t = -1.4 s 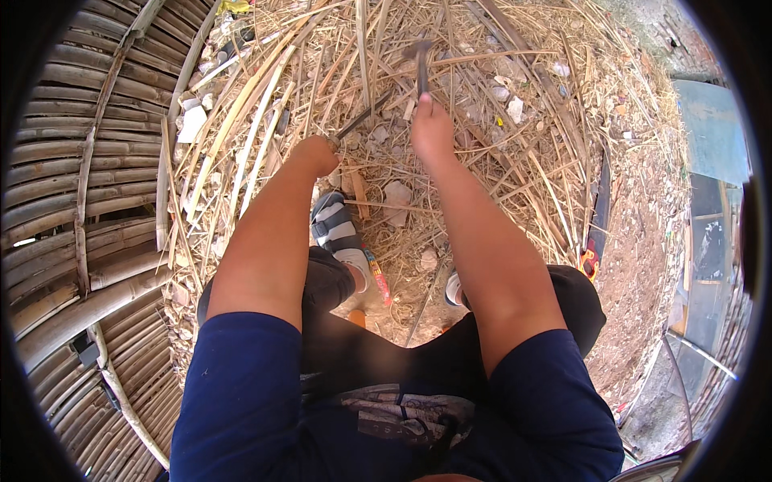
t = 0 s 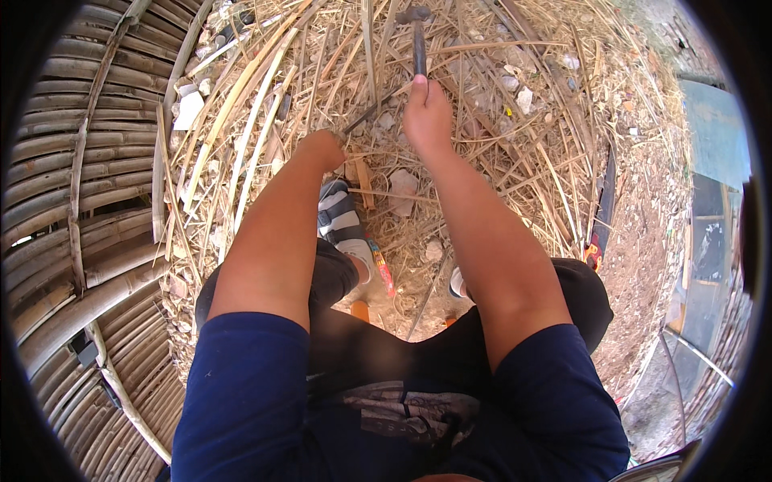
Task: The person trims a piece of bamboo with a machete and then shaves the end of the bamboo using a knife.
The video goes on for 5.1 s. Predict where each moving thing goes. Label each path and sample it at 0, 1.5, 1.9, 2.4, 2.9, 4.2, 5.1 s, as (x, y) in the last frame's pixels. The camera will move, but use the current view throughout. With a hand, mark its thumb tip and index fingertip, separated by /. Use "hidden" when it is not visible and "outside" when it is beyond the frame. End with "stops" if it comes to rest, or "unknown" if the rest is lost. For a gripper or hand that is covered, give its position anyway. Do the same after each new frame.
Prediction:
hammer: (419, 46) (425, 60) (428, 64) (410, 112) (494, 117) (514, 141) (514, 141)
dark-bladed machete: (359, 119) (358, 105) (362, 111) (360, 129) (364, 129) (447, 178) hidden
long bamboo strip: (368, 48) (359, 41) (380, 44) (345, 43) (345, 43) (319, 37) (312, 25)
left hand: (347, 157)/(331, 154) (329, 142)/(310, 143) (338, 146)/(314, 144) (333, 162)/(317, 157) (347, 163)/(324, 167) (372, 120)/(357, 119) (362, 83)/(345, 76)
right hand: (416, 80)/(415, 96) (429, 85)/(422, 102) (433, 91)/(428, 107) (416, 132)/(420, 146) (481, 132)/(474, 141) (452, 142)/(448, 153) (451, 161)/(447, 166)

